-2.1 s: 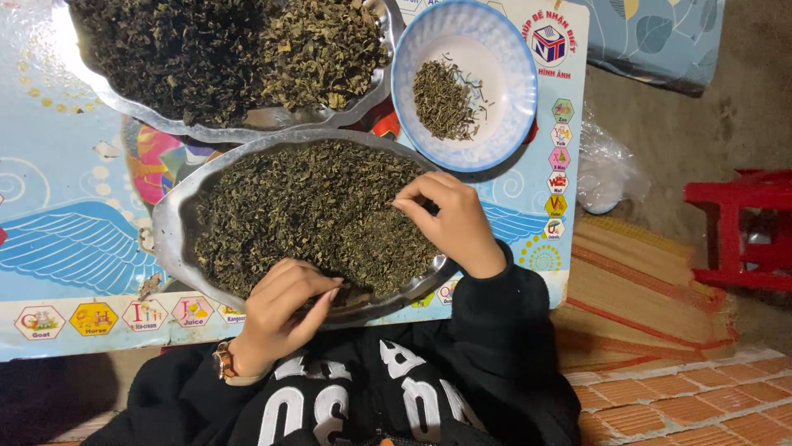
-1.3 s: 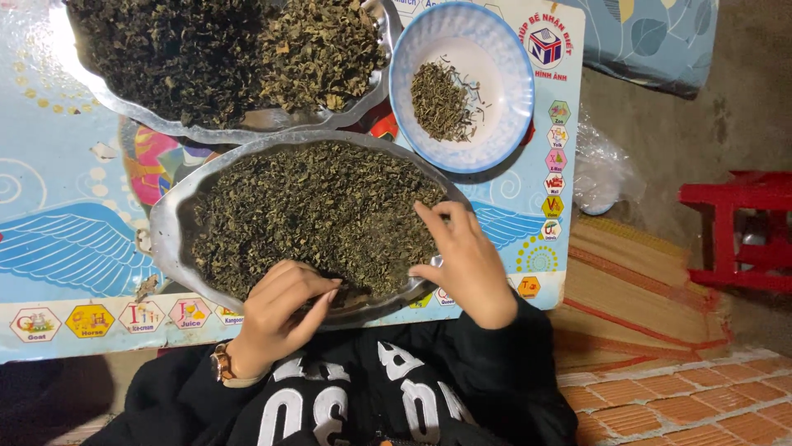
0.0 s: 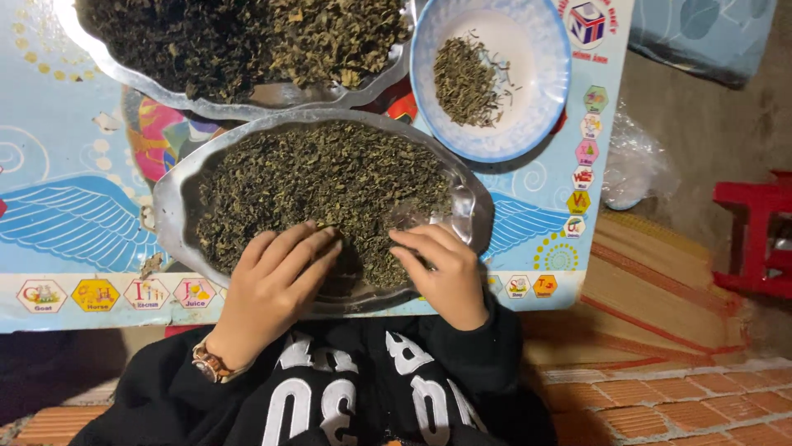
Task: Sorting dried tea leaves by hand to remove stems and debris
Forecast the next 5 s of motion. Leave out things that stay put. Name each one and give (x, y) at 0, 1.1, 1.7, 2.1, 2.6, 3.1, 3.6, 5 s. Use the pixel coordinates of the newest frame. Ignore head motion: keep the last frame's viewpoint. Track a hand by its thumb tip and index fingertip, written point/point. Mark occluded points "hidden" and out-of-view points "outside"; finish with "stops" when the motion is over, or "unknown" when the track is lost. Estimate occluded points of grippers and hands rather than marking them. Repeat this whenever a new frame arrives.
left hand: (328, 255)/(338, 252) (292, 254)/(309, 249) (307, 260)/(319, 258) stops
right hand: (393, 248)/(389, 235) (401, 229)/(397, 226) (415, 225)/(409, 221) (351, 229)/(350, 230) (383, 217)/(376, 216) (336, 244)/(333, 247) (386, 229)/(381, 232) (389, 236)/(384, 240)

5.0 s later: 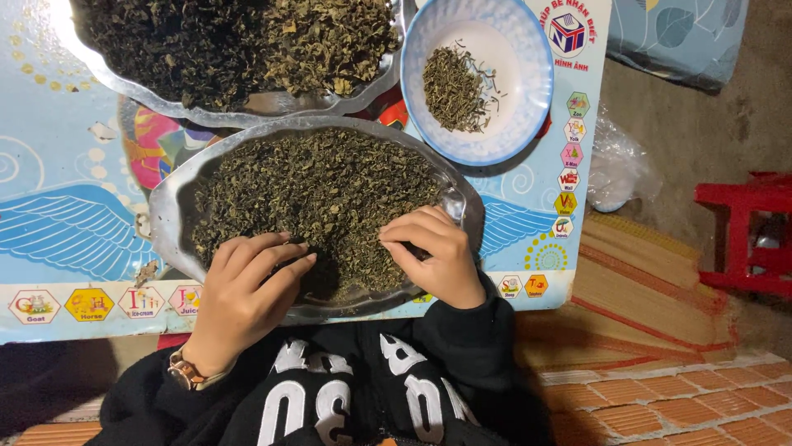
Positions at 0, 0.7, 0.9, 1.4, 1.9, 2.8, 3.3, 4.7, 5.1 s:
small tea stem: (380, 238) (499, 116) hidden hidden hidden hidden hidden hidden hidden
left hand: (301, 263)/(313, 262) (306, 265)/(315, 267) (304, 266)/(312, 265) (305, 267)/(315, 265) (307, 265)/(319, 264) (348, 278)/(348, 277) (342, 278)/(340, 281) (323, 260)/(310, 273) (318, 260)/(306, 272)
right hand: (383, 238)/(379, 242) (499, 130)/(504, 123) (476, 152)/(475, 138) (407, 211)/(411, 211) (407, 235)/(403, 236) (362, 288)/(359, 277) (372, 277)/(372, 264) (354, 253)/(353, 232) (372, 222)/(367, 208)

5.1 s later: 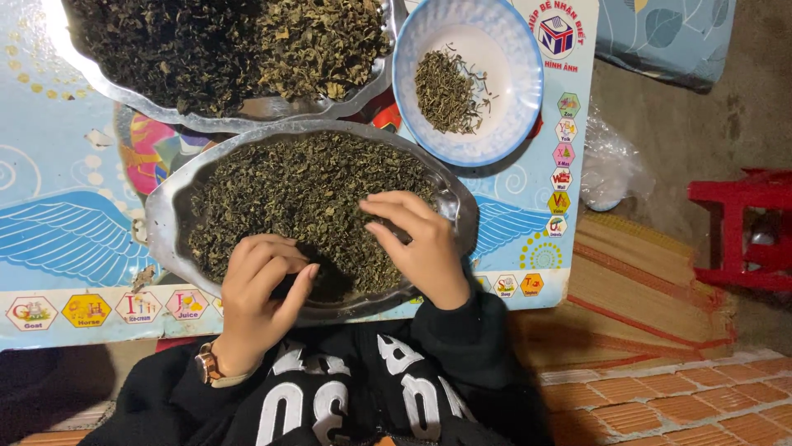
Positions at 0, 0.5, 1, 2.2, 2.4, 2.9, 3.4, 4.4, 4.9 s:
left hand: (314, 261)/(302, 273) (316, 261)/(304, 271) (315, 259)/(301, 271) (317, 260)/(306, 272) (318, 261)/(306, 273) (317, 261)/(307, 272) (318, 262)/(307, 274) (219, 246)/(212, 240) (187, 240)/(183, 233)
right hand: (366, 222)/(361, 209) (365, 245)/(361, 245) (367, 239)/(365, 243) (367, 232)/(369, 223) (367, 229)/(369, 226) (376, 223)/(372, 227) (394, 226)/(386, 224) (425, 227)/(431, 189) (364, 241)/(363, 226)

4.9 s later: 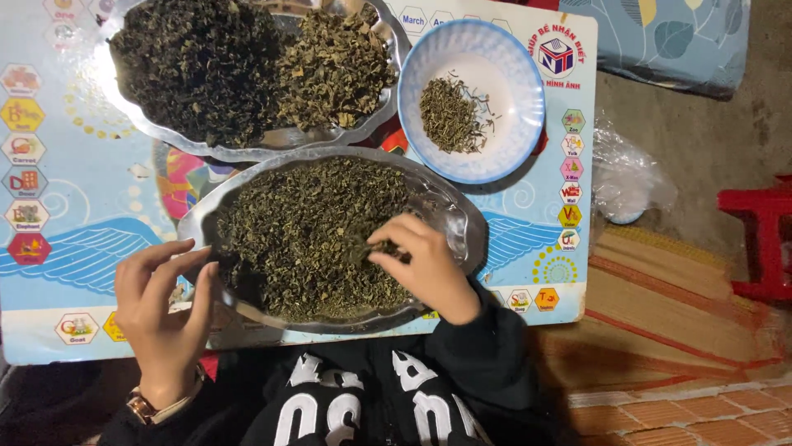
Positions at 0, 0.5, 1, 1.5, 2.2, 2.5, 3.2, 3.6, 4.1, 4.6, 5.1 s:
left hand: (208, 261)/(205, 254) (312, 278)/(307, 264) (341, 259)/(339, 251) (342, 252)/(339, 258) (339, 258)/(336, 256) (340, 256)/(335, 262) (286, 269)/(300, 260) (260, 269)/(280, 260) (266, 269)/(287, 263) (269, 269)/(288, 269) (285, 270)/(300, 272)
right hand: (371, 258)/(370, 245) (412, 268)/(413, 248) (393, 275)/(389, 260) (384, 274)/(380, 262) (370, 270)/(366, 262) (369, 270)/(366, 263) (350, 258)/(347, 251) (393, 240)/(386, 232) (350, 254)/(352, 249) (376, 251)/(371, 253) (388, 252)/(379, 248)

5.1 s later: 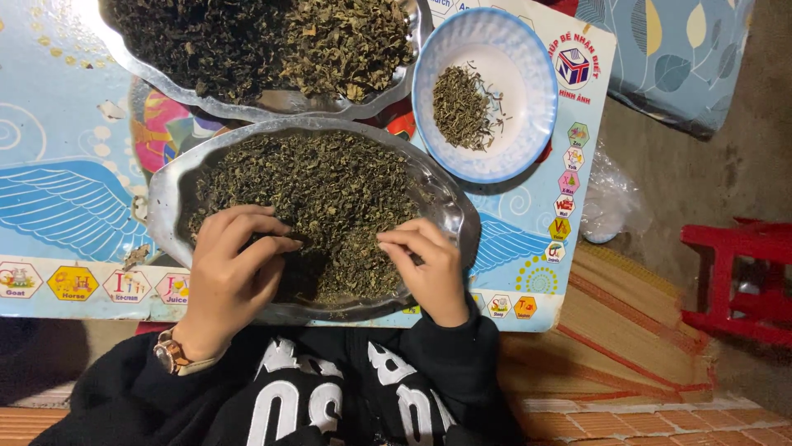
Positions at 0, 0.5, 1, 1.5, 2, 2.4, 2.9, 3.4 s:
left hand: (276, 246)/(293, 249) (282, 244)/(303, 252) (271, 239)/(289, 239) (252, 242)/(275, 238) (263, 248)/(270, 232) (308, 260)/(317, 225) (346, 248)/(365, 227) (284, 229)/(299, 215)
right hand: (386, 240)/(379, 235) (469, 177)/(472, 182) (342, 241)/(332, 184) (393, 220)/(385, 214) (410, 253)/(413, 214) (385, 254)/(398, 202) (380, 245)/(370, 214) (380, 252)/(384, 225)

